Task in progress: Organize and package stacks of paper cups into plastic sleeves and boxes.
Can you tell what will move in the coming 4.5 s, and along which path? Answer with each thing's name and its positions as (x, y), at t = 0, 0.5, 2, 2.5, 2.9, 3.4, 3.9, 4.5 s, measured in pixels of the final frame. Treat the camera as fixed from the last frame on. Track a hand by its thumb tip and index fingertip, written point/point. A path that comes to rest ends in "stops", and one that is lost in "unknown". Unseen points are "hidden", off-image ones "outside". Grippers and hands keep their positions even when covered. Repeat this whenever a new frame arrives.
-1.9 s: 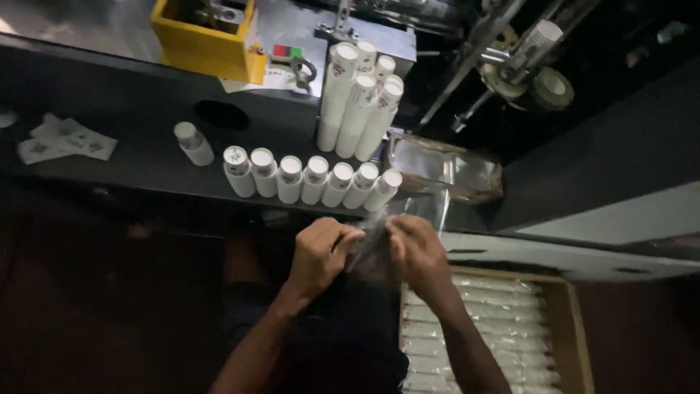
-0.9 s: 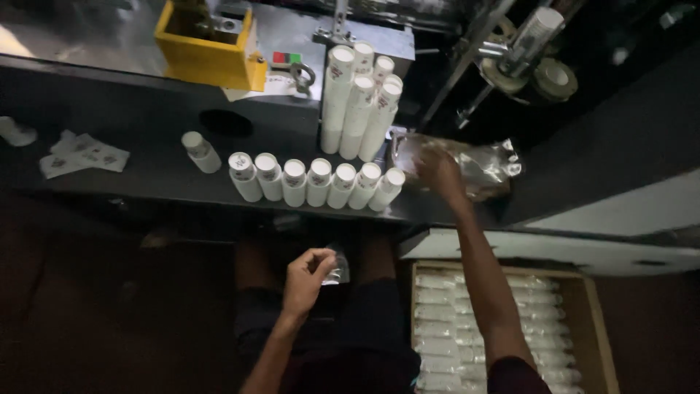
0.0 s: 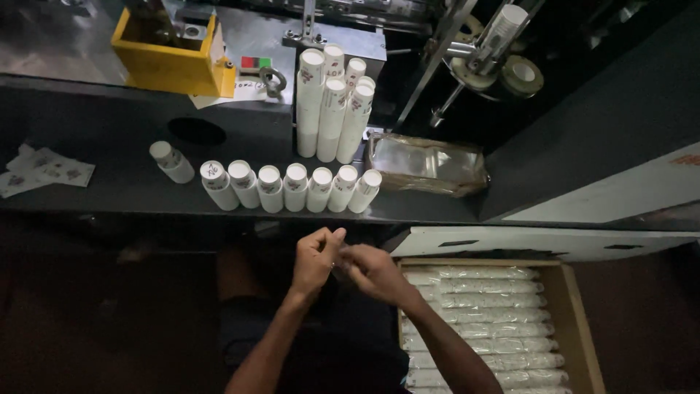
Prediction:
short paper cup stack: (365, 190) (365, 190) (382, 224) (374, 279) (456, 304) hidden hidden hidden
clear plastic sleeve: (340, 263) (374, 268) (390, 224) (374, 278) (456, 304) hidden hidden hidden
clear plastic sleeve: (427, 163) (427, 163) (427, 163) (427, 163) (427, 163) (417, 159) (373, 236) (360, 260)
left hand: (338, 232)/(336, 251) (347, 248)/(351, 234) (339, 211)/(352, 207) (366, 228)/(361, 228) (366, 251)/(365, 242) (354, 268)/(355, 256) (355, 238)/(353, 239) (341, 247)/(339, 258)
right hand: (350, 265)/(343, 255) (381, 253)/(385, 262) (366, 217)/(363, 211) (366, 261)/(366, 243) (412, 273)/(409, 255) (424, 159)/(419, 165) (389, 244)/(388, 227) (383, 249)/(378, 241)

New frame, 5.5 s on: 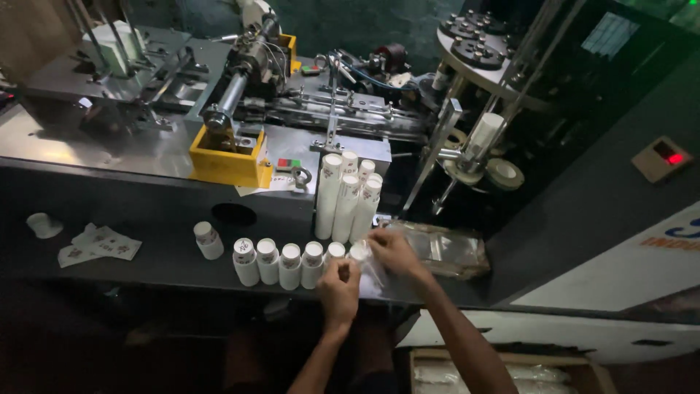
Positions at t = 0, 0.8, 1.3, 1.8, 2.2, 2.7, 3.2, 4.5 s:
short paper cup stack: (360, 260) (363, 309) (382, 360) (474, 381) hidden hidden hidden hidden
short paper cup stack: (334, 256) (334, 256) (334, 256) (334, 256) (334, 256) (334, 256) (334, 256) (360, 264)
clear plastic sleeve: (369, 266) (364, 309) (382, 360) (474, 381) hidden hidden hidden hidden
clear plastic sleeve: hidden hidden hidden hidden (434, 234) (366, 325) (350, 349) (363, 263)
left hand: (355, 262)/(352, 263) (336, 299)/(341, 300) (366, 323)/(364, 324) (363, 338)/(364, 330) (361, 344)/(361, 333) (350, 307)/(346, 313) (337, 309)/(334, 332) (330, 277)/(333, 277)
right hand: (369, 239)/(364, 239) (365, 295)/(364, 285) (377, 325)/(368, 328) (434, 354)/(421, 337) (426, 231)/(426, 231) (388, 314)/(385, 300) (386, 312)/(382, 301) (364, 273)/(359, 264)

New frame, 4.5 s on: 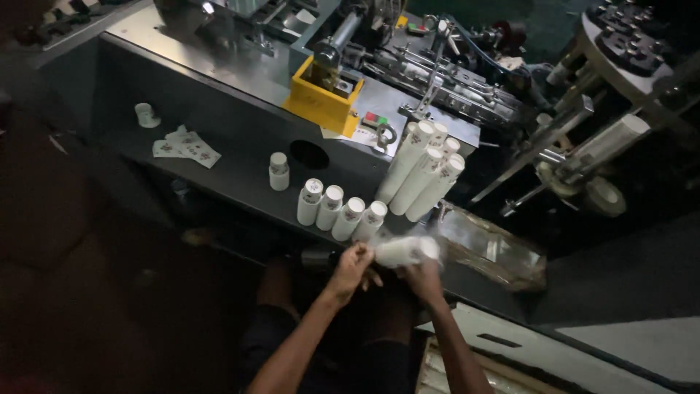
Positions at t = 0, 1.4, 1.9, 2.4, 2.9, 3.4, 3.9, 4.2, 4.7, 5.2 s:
short paper cup stack: (370, 221) (370, 221) (370, 221) (370, 221) (370, 221) (370, 221) (393, 260) (411, 339) hidden hidden
clear plastic sleeve: hidden (481, 254) (411, 310) (391, 316) (381, 348) (382, 247) (392, 260) (411, 345) hidden hidden
left hand: (373, 255)/(374, 255) (387, 312)/(387, 300) (399, 296)/(396, 299) (386, 288)/(377, 307) (380, 324)/(376, 333) (368, 230)/(364, 231) (365, 254)/(366, 257) (394, 273)/(403, 283) (411, 325)/(412, 318) (398, 316)/(400, 309)
right hand: (404, 262)/(401, 252) (510, 252)/(502, 245) (427, 308)/(430, 294) (421, 313)/(416, 302) (407, 329)/(403, 333) (392, 221)/(390, 224) (386, 267)/(386, 256) (397, 282)/(392, 276) (431, 359)/(426, 341) (487, 247)/(486, 252)

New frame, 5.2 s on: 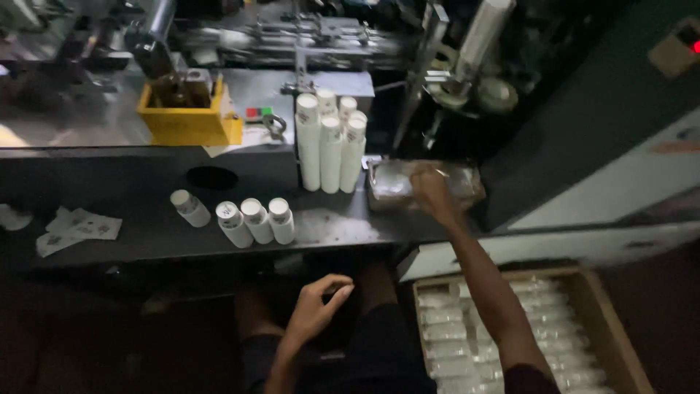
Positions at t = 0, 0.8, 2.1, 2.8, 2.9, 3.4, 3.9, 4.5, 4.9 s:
short paper cup stack: (281, 220) (281, 220) (281, 220) (349, 299) (337, 306) hidden hidden hidden hidden
clear plastic sleeve: (421, 180) (350, 303) (292, 231) (352, 297) (340, 304) hidden hidden hidden hidden
clear plastic sleeve: hidden hidden hidden hidden hidden hidden (399, 177) (335, 268) (315, 266)
left hand: (350, 289)/(351, 280) (335, 277)/(332, 292) (271, 232)/(267, 235) (316, 253)/(323, 255) (315, 254)/(315, 254) (333, 281)/(328, 265) (321, 276)/(324, 269) (315, 264)/(297, 244) (311, 263)/(316, 267)
right hand: (411, 179)/(413, 183) (352, 287)/(348, 268) (302, 221)/(302, 217) (325, 258)/(319, 262) (336, 264)/(325, 274) (422, 276)/(414, 265) (403, 173)/(402, 168) (352, 267)/(346, 259) (346, 264)/(341, 247)

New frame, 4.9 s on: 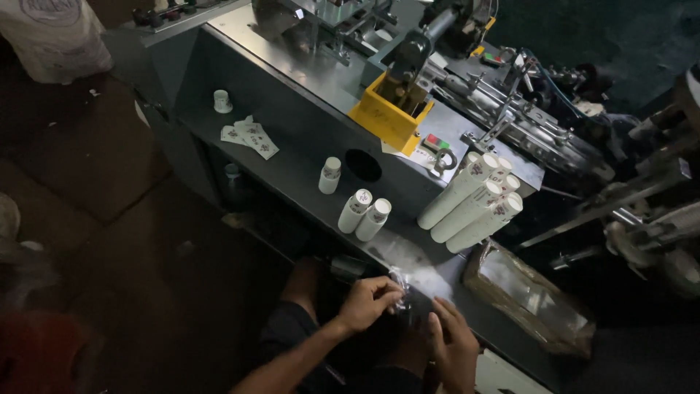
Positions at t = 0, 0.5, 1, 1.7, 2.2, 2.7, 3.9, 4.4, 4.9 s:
short paper cup stack: (374, 220) (374, 220) (374, 220) (394, 233) (429, 261) hidden hidden hidden hidden
clear plastic sleeve: (402, 297) (401, 317) (393, 348) (397, 243) (429, 261) hidden hidden hidden hidden
left hand: (402, 292)/(402, 297) (399, 286)/(391, 296) (390, 308)/(385, 317) (377, 232)/(371, 234) (398, 240)/(413, 249) (448, 320)/(437, 313) (421, 317)/(422, 299) (347, 299)/(347, 294) (373, 261)/(367, 230)
right hand: (429, 317)/(435, 300) (433, 313)/(432, 302) (411, 309)/(409, 319) (404, 238)/(403, 239) (421, 259)/(420, 251) (433, 327)/(437, 323) unknown

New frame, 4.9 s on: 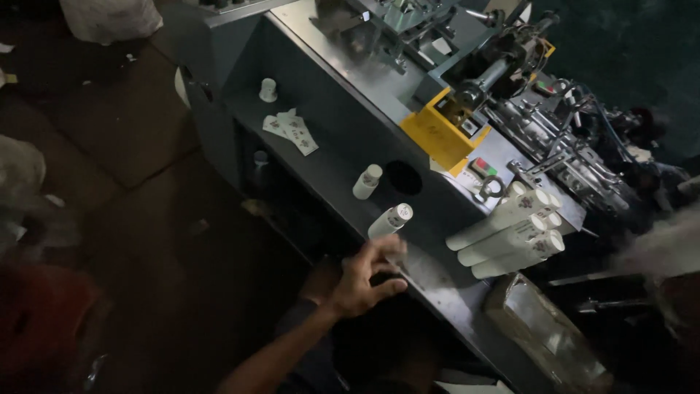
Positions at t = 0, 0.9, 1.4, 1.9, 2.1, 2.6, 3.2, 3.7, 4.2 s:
small paper cup stack: (367, 182) (367, 182) (367, 182) (367, 182) (367, 182) (368, 200) (368, 220) (423, 289) (435, 269)
long paper cup stack: (656, 250) (446, 287) (440, 262) (432, 255) (431, 254) (428, 250) stops
small paper cup stack: hidden hidden (387, 262) (387, 268) (375, 233) (383, 173) (374, 205) (441, 282) (447, 261)
left hand: (404, 283)/(402, 249) (406, 309)/(399, 273) (392, 274)/(389, 249) (392, 281)/(389, 253) (384, 248)/(376, 217) (396, 183)/(385, 161) (369, 234)/(366, 212) (410, 307)/(413, 272) (411, 306)/(411, 282)
right hand: outside/(481, 365) (418, 307)/(426, 289) (427, 274)/(450, 249) (418, 270)/(444, 243) (419, 271)/(442, 246) (409, 262)/(434, 247) (399, 262)/(423, 253) (411, 299)/(421, 279) (428, 277)/(448, 258)

